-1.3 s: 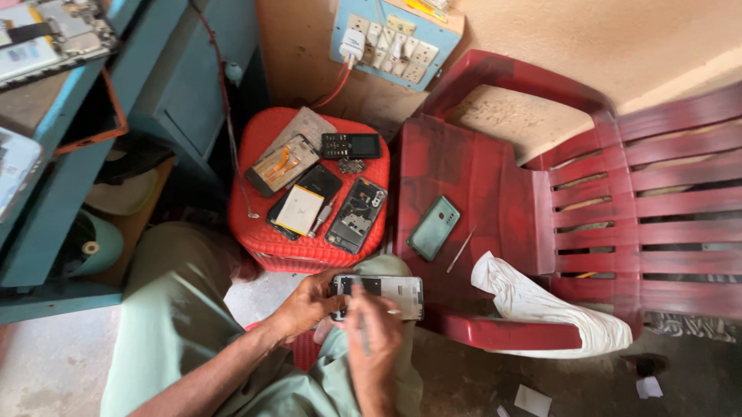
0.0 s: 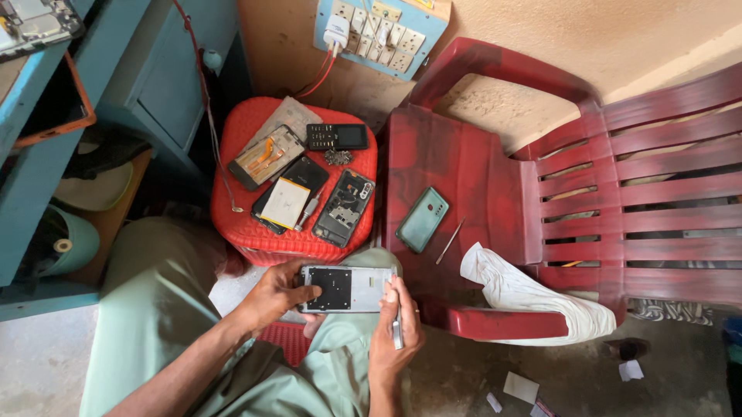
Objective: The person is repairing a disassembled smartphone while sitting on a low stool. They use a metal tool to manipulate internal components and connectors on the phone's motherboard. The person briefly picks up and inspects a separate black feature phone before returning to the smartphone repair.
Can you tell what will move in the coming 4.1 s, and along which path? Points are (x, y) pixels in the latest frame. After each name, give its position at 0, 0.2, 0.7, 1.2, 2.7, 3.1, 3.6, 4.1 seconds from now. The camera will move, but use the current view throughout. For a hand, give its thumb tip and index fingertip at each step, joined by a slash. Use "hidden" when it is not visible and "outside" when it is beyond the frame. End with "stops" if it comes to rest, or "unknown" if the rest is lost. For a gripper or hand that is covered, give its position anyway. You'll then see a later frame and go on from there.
metal tweezers: (397, 324) (397, 321) (394, 317) (389, 317) (373, 315) (358, 316) (372, 313) (365, 312)
right hand: (392, 294)/(397, 278) (389, 291)/(395, 284) (387, 293)/(393, 282) (384, 290)/(389, 279) (370, 291)/(371, 276) (354, 294)/(356, 277) (369, 290)/(372, 273) (361, 294)/(363, 279)

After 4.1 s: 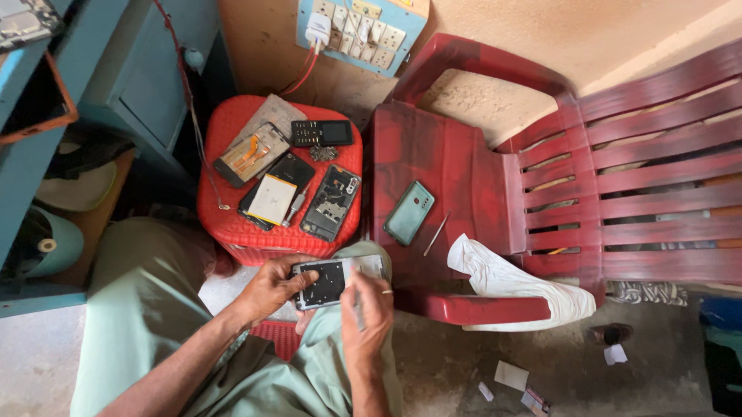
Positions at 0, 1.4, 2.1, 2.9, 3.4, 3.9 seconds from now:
disassembled silver and black smartphone: (336, 281) (358, 273) stops
metal tweezers: (358, 306) (343, 304) (341, 306) (341, 303) (333, 304) (348, 302)
left hand: (314, 276)/(324, 272) (323, 288)/(330, 265) (325, 287)/(332, 272) (327, 285)/(333, 277) (325, 284)/(334, 269) (321, 284)/(332, 264)
right hand: (353, 288)/(355, 274) (336, 282)/(338, 270) (332, 284)/(331, 271) (331, 283)/(331, 269) (322, 285)/(322, 274) (339, 281)/(340, 267)

